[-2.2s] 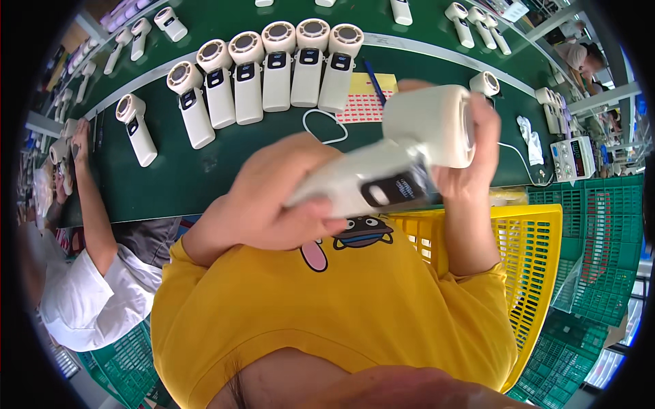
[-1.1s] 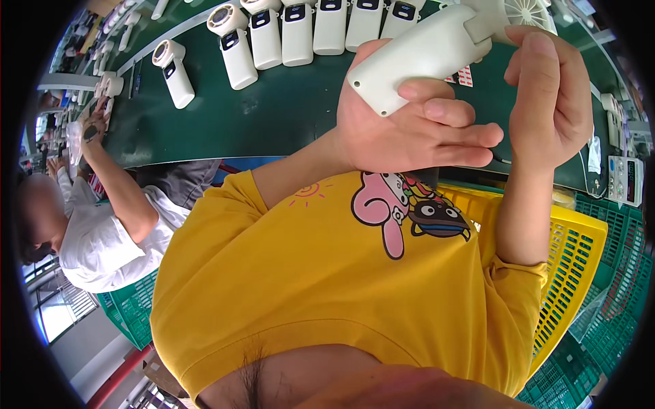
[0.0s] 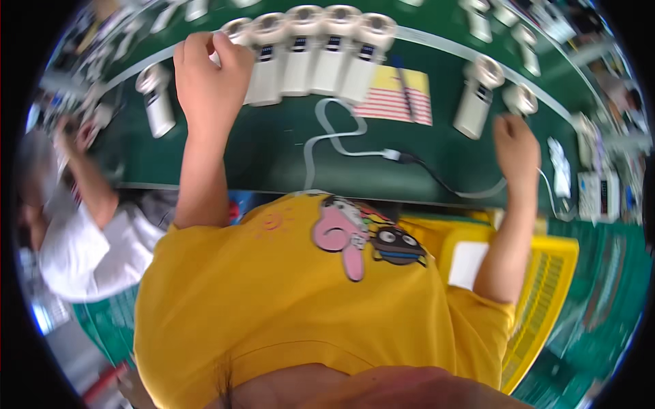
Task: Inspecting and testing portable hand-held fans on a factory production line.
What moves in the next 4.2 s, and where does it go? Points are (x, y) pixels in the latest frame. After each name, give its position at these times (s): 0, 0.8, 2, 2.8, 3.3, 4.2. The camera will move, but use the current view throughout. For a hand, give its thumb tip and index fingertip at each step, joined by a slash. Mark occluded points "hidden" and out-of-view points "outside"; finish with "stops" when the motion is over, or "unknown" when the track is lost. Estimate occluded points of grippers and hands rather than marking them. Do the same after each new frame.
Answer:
white hand-held fan: (210, 63) (327, 131) (430, 107) (435, 94) (418, 86) (480, 92)
left hand: (246, 51)/(239, 60) (278, 171)/(280, 142) (401, 153)/(412, 140) (425, 129)/(426, 126) (413, 122)/(410, 122) (429, 122)/(432, 111)
right hand: (502, 120)/(501, 123) (445, 88)/(403, 59) (486, 96)/(462, 84) (466, 111)/(464, 95) (477, 111)/(477, 100) (486, 100)/(468, 78)

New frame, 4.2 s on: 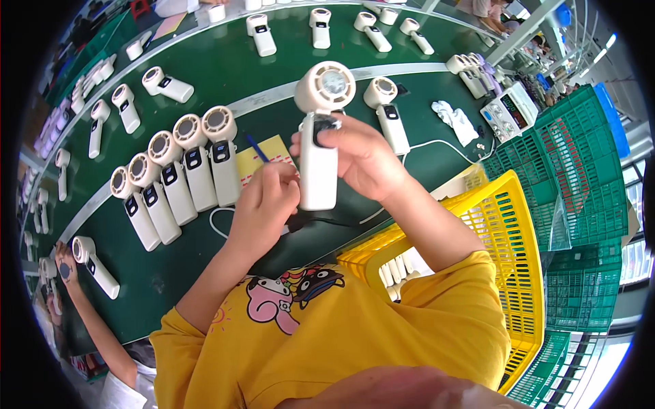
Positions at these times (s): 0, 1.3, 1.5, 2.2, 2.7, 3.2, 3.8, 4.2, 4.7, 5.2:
white hand-held fan: (322, 133) (439, 98) stops
white hand-held fan: (417, 36) (417, 36) (417, 36) (417, 36) (417, 36) (417, 36) (423, 35) outside (200, 23) (68, 126)
white hand-held fan: (261, 35) (261, 35) (261, 35) (261, 35) (261, 35) (261, 35) (261, 35) (261, 35) (261, 35) (332, 16)
left hand: (294, 186)/(294, 172) (243, 271)/(254, 258) (249, 272)/(263, 256) (258, 275)/(264, 254) (243, 169)/(241, 143) (236, 216)/(252, 215) (238, 213)/(257, 199) (300, 164)/(298, 143) (208, 55)/(213, 55) (82, 150)/(82, 125)
right hand: (328, 140)/(307, 126) (428, 101)/(439, 102) (429, 108)/(443, 108) (409, 236)/(419, 234) (471, 84)/(472, 95) (448, 53)/(460, 56) (420, 53)/(430, 59) (407, 22)/(404, 35) (301, 50)/(304, 59) (321, 28)/(327, 37)

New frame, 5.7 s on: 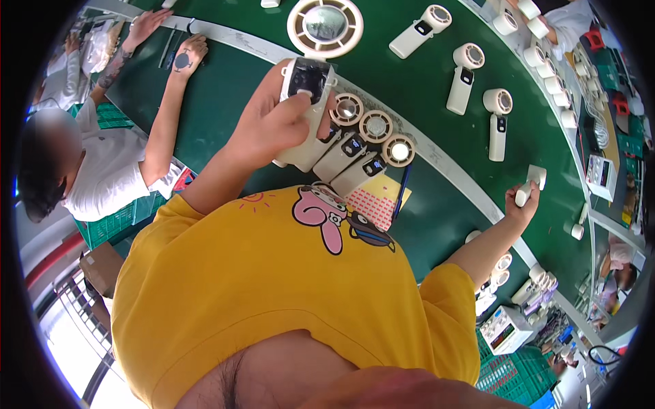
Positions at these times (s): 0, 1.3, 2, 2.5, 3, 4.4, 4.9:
white hand-held fan: (310, 82) (246, 82) (246, 92) (233, 93) (236, 95) (251, 95) (251, 95)
white hand-held fan: (530, 185) (446, 166) (446, 180) (438, 166) (429, 164) (228, 124) (243, 123)
white hand-held fan: (497, 123) (497, 123) (497, 123) (497, 123) (497, 123) (497, 123) (536, 176)
left hand: (302, 112)/(325, 78) (252, 97)/(258, 79) (253, 105)/(261, 83) (239, 106)/(247, 79) (241, 109)/(250, 78) (230, 151)/(241, 123) (233, 152)/(251, 118)
right hand: (532, 182)/(528, 182) (460, 179)/(458, 164) (454, 182)/(454, 164) (441, 165)/(446, 153) (435, 165)/(439, 153) (557, 182)/(558, 184) (536, 184)/(542, 197)

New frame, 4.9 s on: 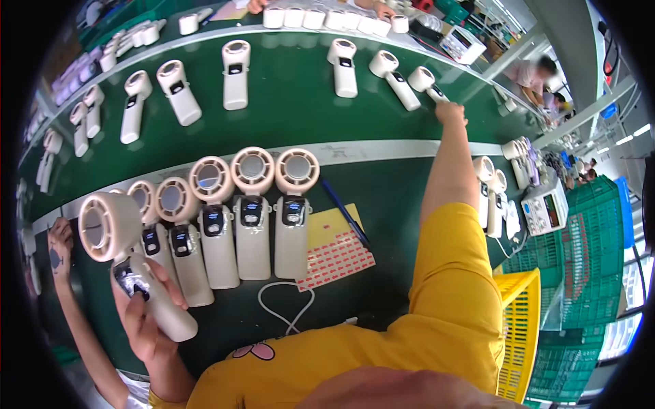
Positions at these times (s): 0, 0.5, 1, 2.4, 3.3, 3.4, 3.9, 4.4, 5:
white hand-held fan: (133, 271) (135, 275) (138, 245) (168, 293) (177, 296) (177, 295) (179, 285) (95, 256) (117, 270)
white hand-held fan: (430, 88) (432, 92) (372, 66) (281, 195) (291, 189) (291, 190) (291, 193) (277, 188) (291, 184)
left hand: (142, 311)/(135, 259) (149, 304)/(135, 256) (163, 285)/(133, 228) (192, 323)/(155, 267) (202, 325)/(166, 266) (201, 323)/(165, 265) (201, 318)/(166, 259) (88, 269)/(95, 245) (109, 265)/(124, 265)
right hand: (437, 100)/(451, 104) (425, 103)/(432, 112) (409, 111)/(365, 113) (263, 284)/(244, 246) (269, 266)/(260, 225) (267, 261)/(262, 223) (269, 259)/(264, 221) (265, 239)/(265, 207) (277, 231)/(272, 202)

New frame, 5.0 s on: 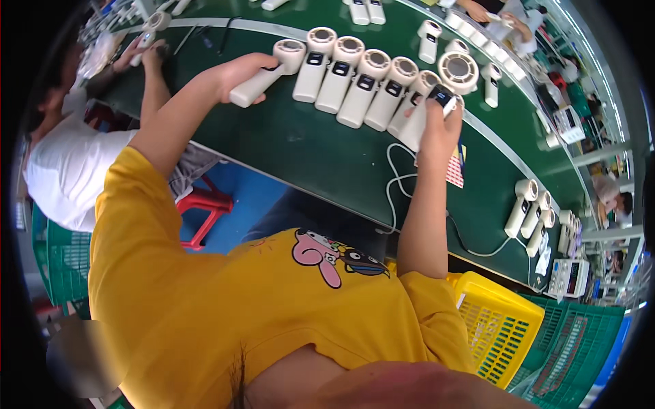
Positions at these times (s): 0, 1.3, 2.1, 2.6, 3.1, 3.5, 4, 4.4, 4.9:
white hand-held fan: (268, 74) (224, 57) stops
white hand-held fan: (440, 100) (287, 64) (283, 70) stops
white hand-held fan: (456, 48) (456, 48) (456, 48) (456, 48) (456, 48) (508, 88) (515, 103) (524, 80) (418, 27)
white hand-held fan: (491, 84) (491, 84) (491, 84) (491, 84) (491, 84) (491, 84) (532, 80) (542, 45) (442, 34)
left hand: (274, 62)/(274, 76) (278, 78)/(273, 62) (328, 226)/(329, 225) (364, 207)/(365, 208) (332, 182)/(334, 186) (334, 168)/(338, 175) (391, 163)/(402, 158) (403, 166)/(415, 158) (408, 85)/(411, 47)
right hand: (433, 105)/(435, 94) (400, 96)/(388, 94) (409, 97)/(406, 96) (414, 137)/(414, 132) (512, 82)/(514, 88) (495, 103)/(500, 115) (503, 115)/(511, 124) (511, 99)/(522, 114) (421, 40)/(415, 50)

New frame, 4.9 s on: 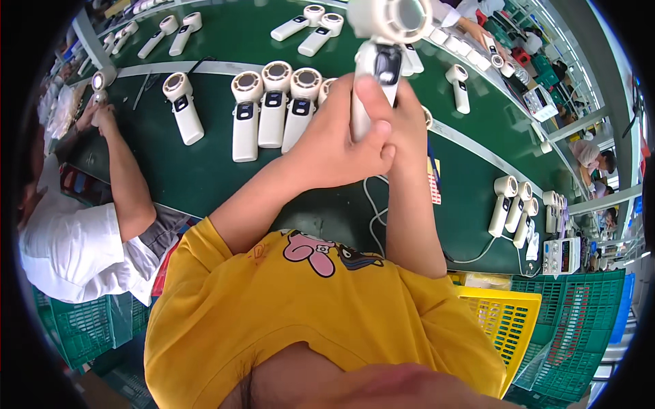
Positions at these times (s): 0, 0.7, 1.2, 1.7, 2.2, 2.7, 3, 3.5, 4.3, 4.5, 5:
white hand-held fan: (381, 63) (346, 119) (346, 127) (347, 130) (348, 132) (347, 132) (349, 133) (341, 133) stops
white hand-held fan: (407, 56) (414, 122) (403, 124) (397, 123) (397, 121) (395, 120) (393, 120) (400, 121) (403, 122) (399, 124) (395, 125)
left hand: (375, 128)/(374, 86) (343, 151)/(354, 111) (335, 154)/(356, 115) (334, 163)/(359, 121) (336, 159)/(360, 125) (339, 161)/(363, 124) (344, 164)/(358, 122) stops
right hand: (385, 77)/(380, 81) (395, 147)/(393, 130) (395, 146)/(388, 130) (390, 158)/(381, 133) (390, 154)/(383, 127) unknown

